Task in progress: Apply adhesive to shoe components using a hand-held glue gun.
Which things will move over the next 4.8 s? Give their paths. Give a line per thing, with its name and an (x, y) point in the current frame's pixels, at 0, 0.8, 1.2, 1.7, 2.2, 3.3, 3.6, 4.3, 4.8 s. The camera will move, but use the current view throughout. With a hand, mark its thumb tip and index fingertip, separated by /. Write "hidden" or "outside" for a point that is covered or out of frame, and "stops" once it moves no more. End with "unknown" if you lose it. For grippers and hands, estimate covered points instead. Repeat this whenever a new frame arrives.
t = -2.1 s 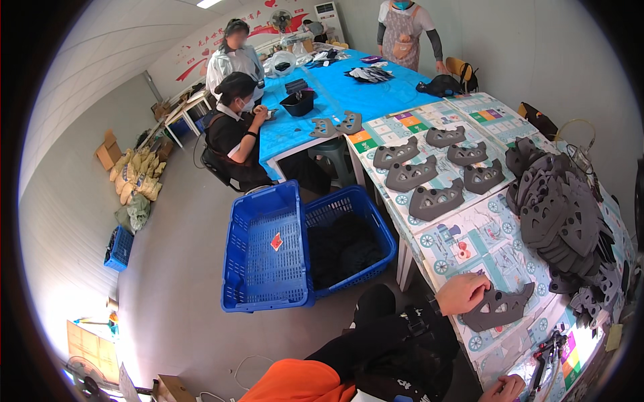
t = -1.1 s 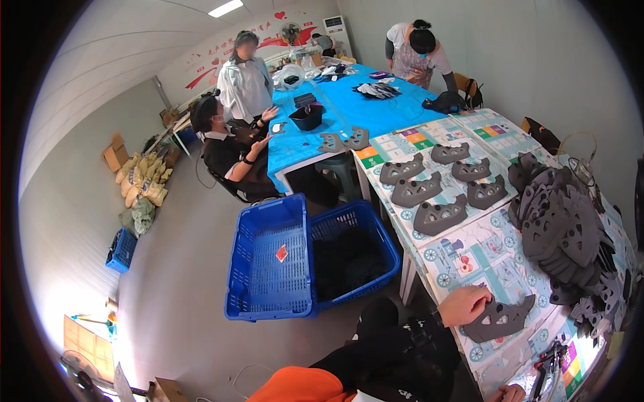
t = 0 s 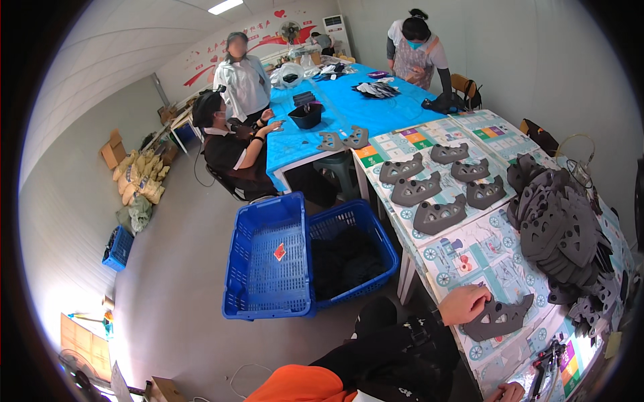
grey shoe component with cutouts: (499, 321) (499, 321) (499, 321) (499, 321) (499, 321) (499, 320) (503, 314) (502, 315) (498, 304)
left hand: (483, 301)/(486, 297) (483, 300)/(487, 297) (483, 297)/(486, 294) (483, 301)/(487, 298) (473, 295)/(486, 293) (473, 339)/(487, 305) (477, 328)/(487, 298) (481, 324)/(478, 292) (476, 300)/(471, 294)
right hand: (507, 384)/(505, 386) (506, 385)/(504, 386) (509, 385)/(504, 386) (507, 385)/(505, 386) (505, 389)/(505, 388) (535, 382)/(554, 366) (538, 371)/(552, 359) (534, 375)/(553, 363) (541, 375)/(556, 365)

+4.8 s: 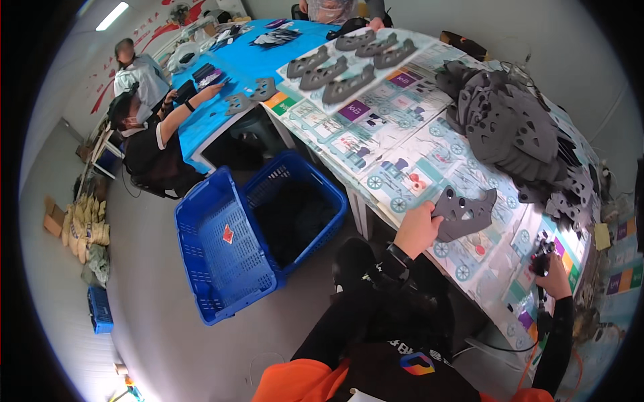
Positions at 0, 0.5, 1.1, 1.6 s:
black and red glue gun: (542, 257) (543, 240) (489, 210) (475, 222)
right hand: (536, 273)/(548, 260) (539, 271)/(535, 259) (495, 242)/(486, 241) (479, 254)/(475, 249)

